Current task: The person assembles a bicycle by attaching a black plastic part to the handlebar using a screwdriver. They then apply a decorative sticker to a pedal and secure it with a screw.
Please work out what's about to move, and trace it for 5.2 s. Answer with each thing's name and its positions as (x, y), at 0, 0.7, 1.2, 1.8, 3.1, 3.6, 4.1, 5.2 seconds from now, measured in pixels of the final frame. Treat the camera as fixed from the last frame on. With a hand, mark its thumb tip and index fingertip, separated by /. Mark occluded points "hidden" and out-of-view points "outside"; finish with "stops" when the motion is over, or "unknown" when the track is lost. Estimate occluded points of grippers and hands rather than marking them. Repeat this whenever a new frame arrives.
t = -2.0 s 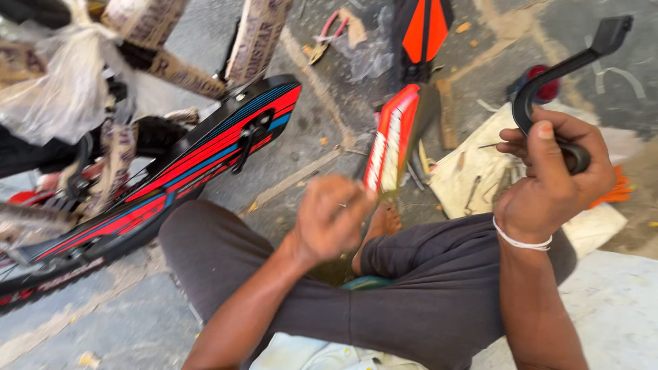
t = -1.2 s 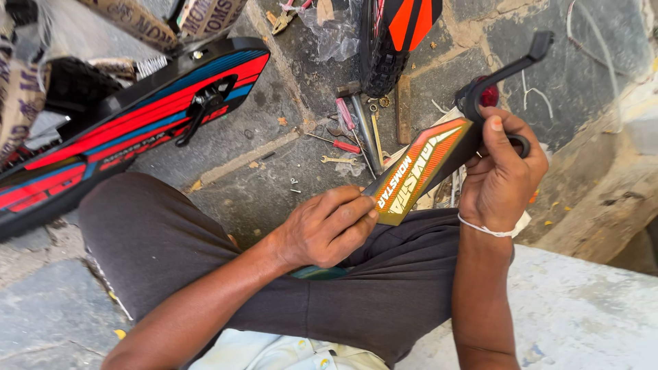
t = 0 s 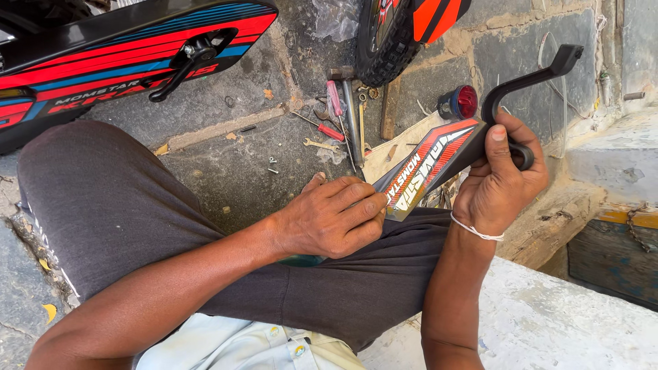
black curved plastic bracket: (496, 95) (492, 90) (443, 94) (336, 106) (492, 122) hidden hidden (433, 51)
black guard with red Momstar sticker: (432, 164) (435, 171) (414, 180) (360, 196) hidden hidden hidden (369, 103)
left hand: (375, 218)/(372, 216) (385, 237)/(378, 232) (386, 252)/(388, 246) (369, 250)/(361, 258) (248, 111)/(247, 111) outside/(226, 0) outside (326, 70)/(328, 83)
right hand: (499, 128)/(503, 119) (498, 123)/(503, 112) (446, 127)/(455, 112) (351, 128)/(349, 114) (488, 175)/(493, 170) (392, 171)/(391, 169) (405, 159)/(403, 156) (436, 95)/(436, 79)

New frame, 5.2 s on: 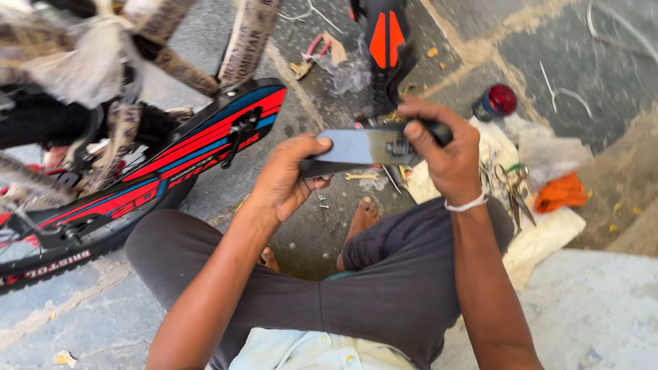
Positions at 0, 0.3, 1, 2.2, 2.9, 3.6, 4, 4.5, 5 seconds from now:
black curved plastic bracket: (396, 95) (409, 119) (374, 126) (397, 157) (399, 153) (393, 153) (383, 158) (369, 186) (385, 184)
black guard with red Momstar sticker: (360, 149) (356, 129) (325, 144) (395, 241) (417, 246) (422, 243) (450, 237) (322, 100) (370, 116)
left hand: (319, 137)/(328, 143) (321, 137)/(347, 136) (356, 173)/(365, 167) (381, 210)/(372, 213) (388, 212)/(380, 212) (393, 215)/(386, 215) (385, 206)/(385, 195) (303, 140)/(307, 137) (355, 188)/(317, 161)
right hand: (411, 126)/(410, 113) (400, 141)/(407, 129) (376, 152)/(380, 140) (402, 177)/(405, 167) (408, 180)/(410, 169) (404, 180)/(407, 171) (401, 182)/(403, 166) (388, 194)/(391, 186) (400, 188)/(404, 184)

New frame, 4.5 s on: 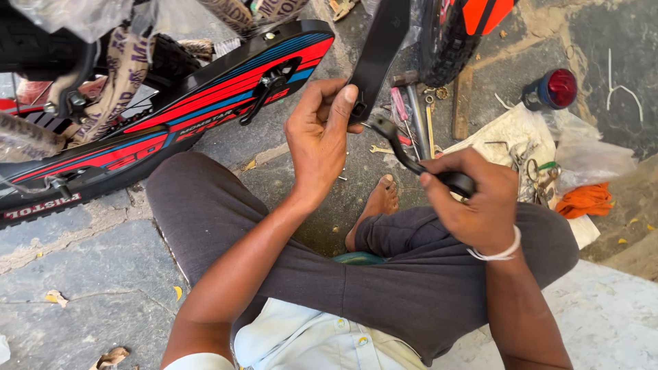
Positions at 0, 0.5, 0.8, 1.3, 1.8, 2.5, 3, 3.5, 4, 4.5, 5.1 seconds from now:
black curved plastic bracket: (409, 162) (425, 163) (431, 176) (420, 179) hidden hidden (389, 155) (329, 302) (334, 325) (355, 318) (355, 319)
black guard with red Momstar sticker: (382, 46) (448, 81) (436, 62) (440, 69) (511, 157) (508, 162) (416, 66) (347, 215) (388, 241) (408, 231) (398, 226)
small silver screw: (342, 178) (342, 178) (342, 178) (342, 178) (342, 178) (342, 178) (357, 154) (376, 123) (401, 82) (389, 272) (370, 248)
left hand: (348, 93)/(350, 89) (400, 164)/(367, 124) (410, 170)/(374, 130) (402, 160)/(380, 135) (420, 204)/(417, 198) (419, 204)/(412, 202) (374, 120)/(339, 93) (322, 253)/(305, 229) (344, 284)/(326, 260) (368, 268)/(352, 240) (369, 263)/(357, 235)
right hand: (429, 175)/(435, 168) (442, 171)/(449, 168) (443, 184)/(449, 184) (426, 187)/(430, 185) (416, 188)/(433, 159) (412, 181)/(420, 155) (401, 138)/(396, 143) (346, 171)/(345, 167) (413, 93)/(413, 96) (400, 281)/(409, 268) (375, 258)/(383, 255)

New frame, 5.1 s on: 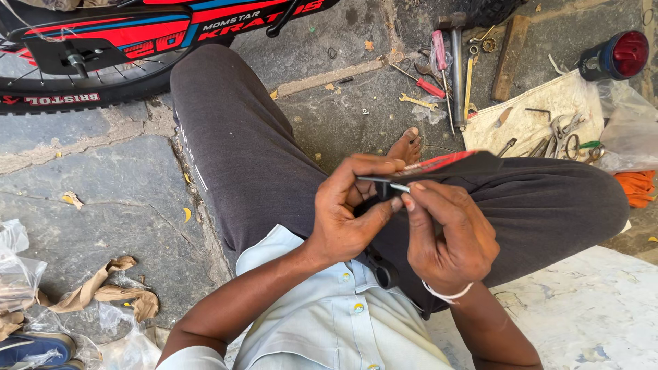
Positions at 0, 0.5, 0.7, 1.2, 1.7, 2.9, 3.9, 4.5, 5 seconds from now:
black curved plastic bracket: (372, 255) (388, 265) (389, 262) (351, 187) (350, 135) (373, 163) (360, 298) (367, 313) (364, 315)
black guard with red Momstar sticker: (437, 166) (439, 168) (430, 169) (415, 97) (402, 86) (465, 114) (398, 222) (396, 230) (399, 233)
small silver screw: (400, 187) (400, 185) (401, 180) hidden hidden hidden (379, 239) (377, 248) (380, 247)
left hand: (395, 203)/(391, 169) (403, 201)/(397, 171) (405, 193)/(399, 165) (381, 128)/(366, 92) (388, 87)/(375, 73) (402, 109)/(405, 96) (375, 226)/(391, 227) (389, 237)/(401, 240) (387, 236)/(399, 243)
right hand: (408, 193)/(420, 187) (413, 180)/(423, 181) (410, 176)/(419, 175) (442, 171)/(444, 167) (594, 98)/(587, 101) (603, 105)/(607, 103) (418, 235)/(402, 227) (407, 247)/(406, 235) (410, 243)/(408, 231)

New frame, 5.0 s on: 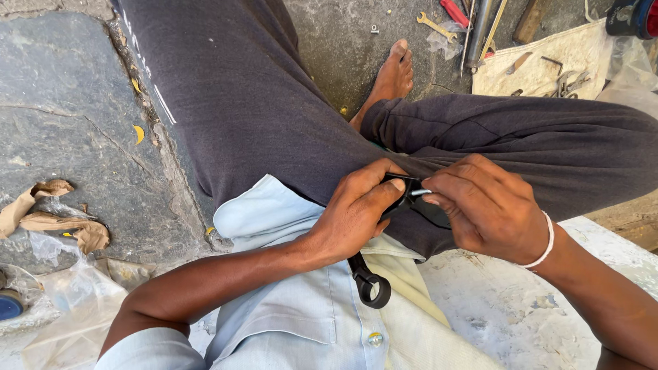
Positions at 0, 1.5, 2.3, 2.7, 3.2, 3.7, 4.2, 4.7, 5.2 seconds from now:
black curved plastic bracket: (359, 267) (343, 215) (318, 229) stops
black guard with red Momstar sticker: (413, 179) (413, 133) (381, 155) (379, 154) (381, 158) (380, 157) (381, 158) (378, 158) (377, 162)
red-handled screwdriver: (450, 7) (522, 191) (444, 206) (458, 206) (441, 222) (437, 216) stops
small silver screw: (419, 192) (402, 147) (368, 171) (369, 171) (365, 178) (365, 178) (363, 172) (359, 176) (359, 182)
left hand: (399, 181)/(410, 190) (394, 155)/(386, 127) (360, 175)/(358, 150) (362, 177)/(358, 152) (360, 177)/(356, 152) (361, 177)/(357, 151) (358, 176)/(353, 152) (353, 176)/(350, 154) (353, 181)/(352, 157)
right hand: (427, 191)/(433, 177) (542, 211)/(543, 182) (466, 238)/(459, 213) (445, 223)/(445, 199) (451, 244)/(446, 219) (443, 236)/(446, 213) (441, 228)/(434, 213) (433, 233)/(427, 215) (435, 233)/(436, 215)

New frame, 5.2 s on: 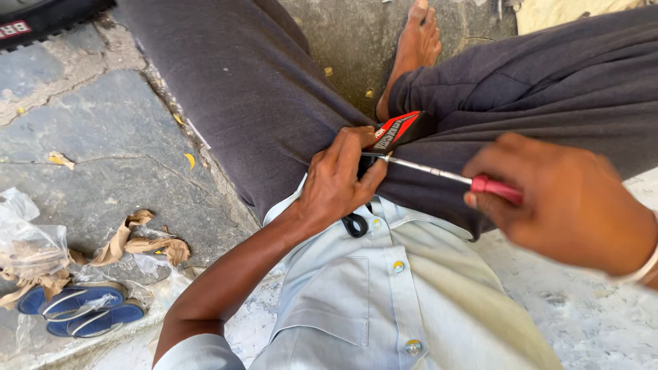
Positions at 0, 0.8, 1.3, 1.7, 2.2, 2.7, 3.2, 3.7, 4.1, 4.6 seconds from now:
black curved plastic bracket: (352, 219) (357, 205) (355, 211) (349, 223) (351, 216) (378, 197) (404, 145) outside outside outside
black guard with red Momstar sticker: (399, 131) (406, 112) (401, 117) (388, 126) (399, 118) (414, 97) outside outside outside outside
red-handled screwdriver: (468, 181) (474, 172) (464, 178) (430, 180) (432, 171) (522, 106) outside outside (445, 9) (450, 15)
small silver screw: (383, 157) (381, 137) (377, 144) (379, 132) (383, 114) (388, 89) hidden hidden hidden hidden
left hand: (379, 158)/(369, 134) (382, 140)/(371, 119) (384, 150)/(371, 125) (373, 168)/(358, 142) (376, 156)/(362, 129) (390, 129)/(369, 53) (445, 13)/outside outside outside outside
right hand: (483, 196)/(481, 175) (442, 199)/(440, 173) (459, 185)/(456, 171) (475, 204)/(458, 173) (465, 192)/(460, 166) (527, 142)/(515, 112) outside outside (430, 30)/outside (442, 28)/outside

